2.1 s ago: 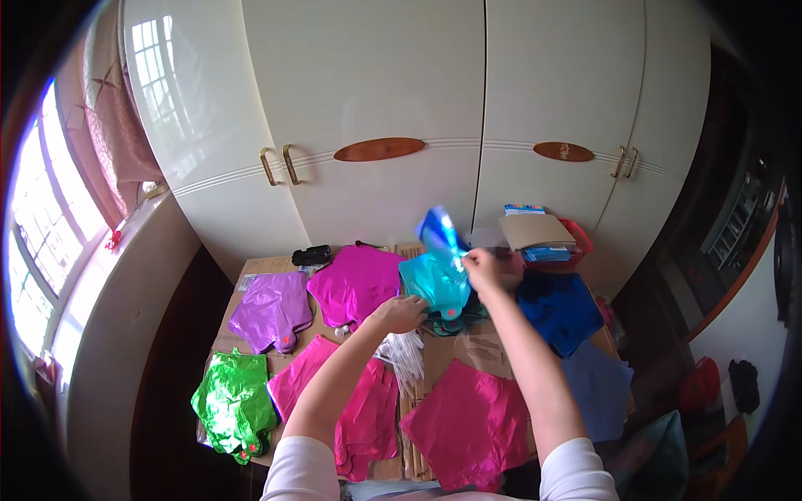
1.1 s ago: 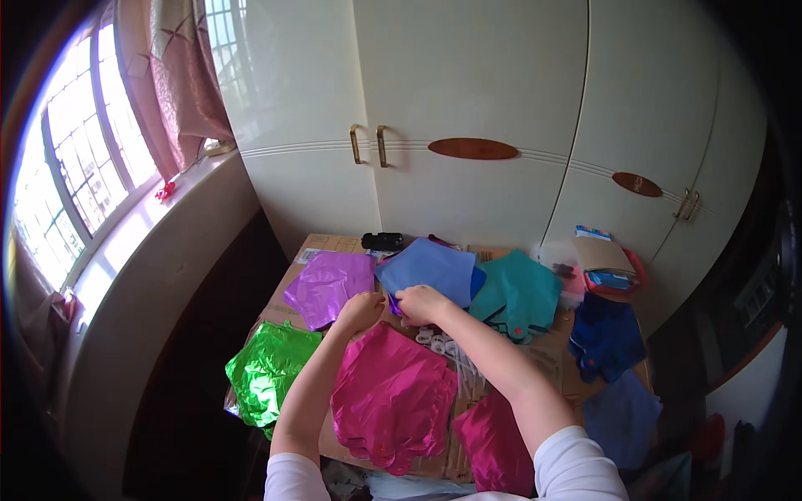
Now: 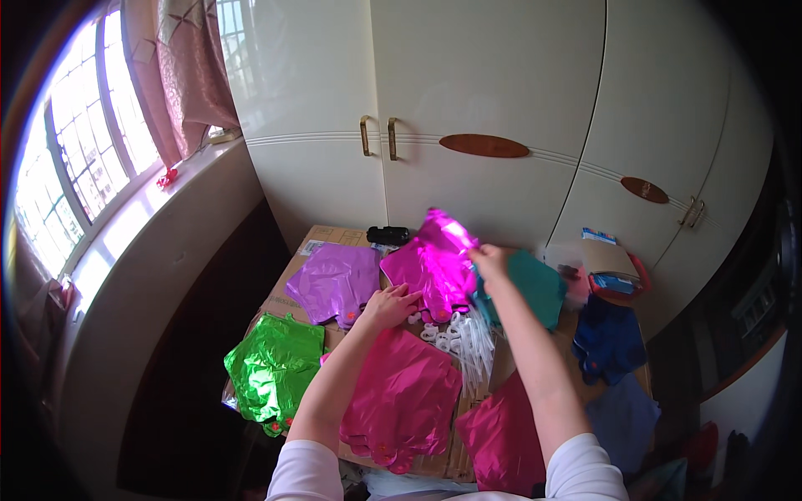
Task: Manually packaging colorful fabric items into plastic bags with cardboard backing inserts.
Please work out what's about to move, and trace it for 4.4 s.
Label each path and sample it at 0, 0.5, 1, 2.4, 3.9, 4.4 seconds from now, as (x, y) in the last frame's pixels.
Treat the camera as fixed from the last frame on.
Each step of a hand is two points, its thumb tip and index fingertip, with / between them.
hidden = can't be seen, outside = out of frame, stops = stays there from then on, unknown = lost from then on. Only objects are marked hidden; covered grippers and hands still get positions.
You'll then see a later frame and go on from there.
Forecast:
stack of star foil balloons with blue top: (449, 250) (444, 171) (357, 279) (374, 276) (294, 361) (298, 361)
left hand: (416, 308)/(420, 291) (393, 303)/(390, 294) (306, 320)/(303, 315) (306, 300)/(294, 294) (246, 387)/(238, 375) (246, 396)/(240, 385)
right hand: (469, 250)/(469, 251) (402, 211)/(402, 213) (326, 318)/(330, 316) (331, 290)/(335, 291) (273, 413)/(276, 409) (265, 404)/(268, 397)

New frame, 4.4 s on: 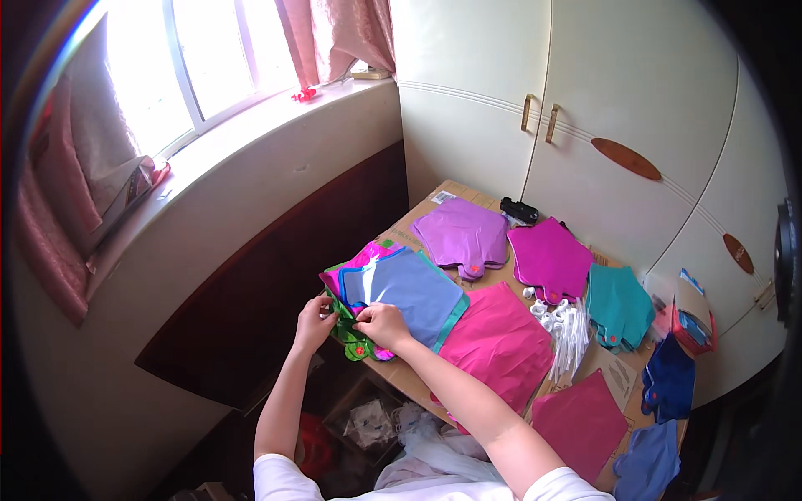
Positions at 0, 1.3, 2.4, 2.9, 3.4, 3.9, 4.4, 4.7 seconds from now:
stack of star foil balloons with blue top: (406, 294) (419, 278) (579, 427) (573, 431) (561, 433) (549, 439) stops
pink star foil balloon: (580, 426) (580, 426) (580, 426) (575, 384) (555, 389) hidden hidden hidden
left hand: (335, 313)/(332, 301) (371, 309)/(364, 285) (489, 463)/(499, 449) (522, 489)/(536, 479) (523, 483)/(531, 483) (505, 478)/(510, 479) (520, 478)/(533, 484) (510, 487)/(517, 482)
right hand: (355, 325)/(360, 320) (404, 260)/(406, 257) (527, 475)/(530, 467) (610, 420)/(628, 399) (596, 430)/(601, 428) (587, 411)/(597, 396) (579, 378)/(594, 359) (577, 379)/(590, 362)

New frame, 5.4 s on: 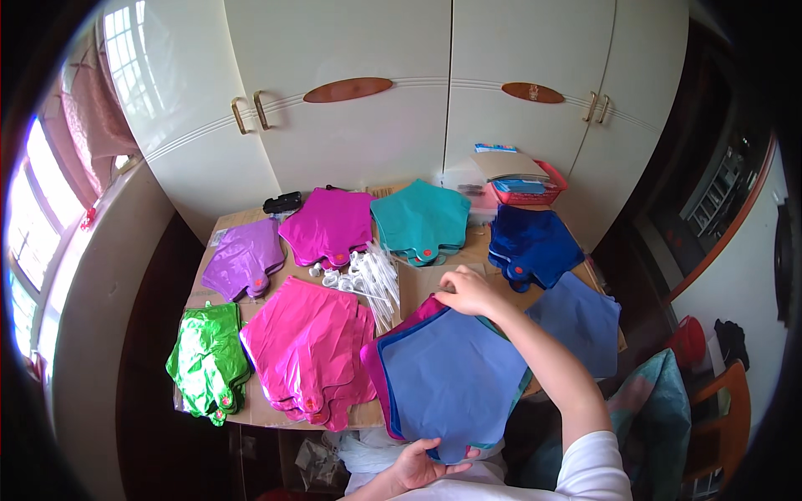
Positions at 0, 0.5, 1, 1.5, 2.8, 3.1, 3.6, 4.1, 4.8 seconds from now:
stack of star foil balloons with blue top: (449, 378) (445, 373) (446, 375) (454, 380) (446, 398) (457, 378) (449, 376) stops
left hand: (439, 439)/(465, 433) (439, 434)/(464, 429) (450, 439)/(458, 430) (442, 444)/(450, 437) (444, 442)/(464, 441) (450, 435)/(472, 434) (459, 440)/(461, 453) (442, 423)/(469, 435) (442, 425)/(469, 431)
right hand: (439, 294)/(447, 284) (451, 304)/(448, 280) (425, 304)/(434, 300) (443, 336)/(444, 305) (461, 369)/(461, 337) (466, 333)/(466, 304) (429, 302)/(434, 286) (438, 299)/(442, 304) (444, 300)/(452, 304)

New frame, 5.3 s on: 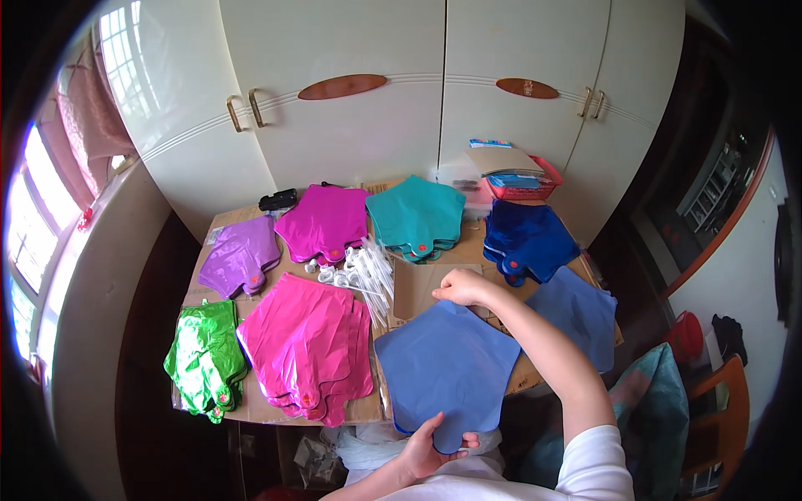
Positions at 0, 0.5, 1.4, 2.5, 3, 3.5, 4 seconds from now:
right hand: (434, 295)/(444, 297) (428, 290)/(442, 290) (433, 280)/(442, 288) (485, 318)/(494, 320) (435, 283)/(451, 290) (436, 280)/(445, 274) (438, 356)/(431, 343)

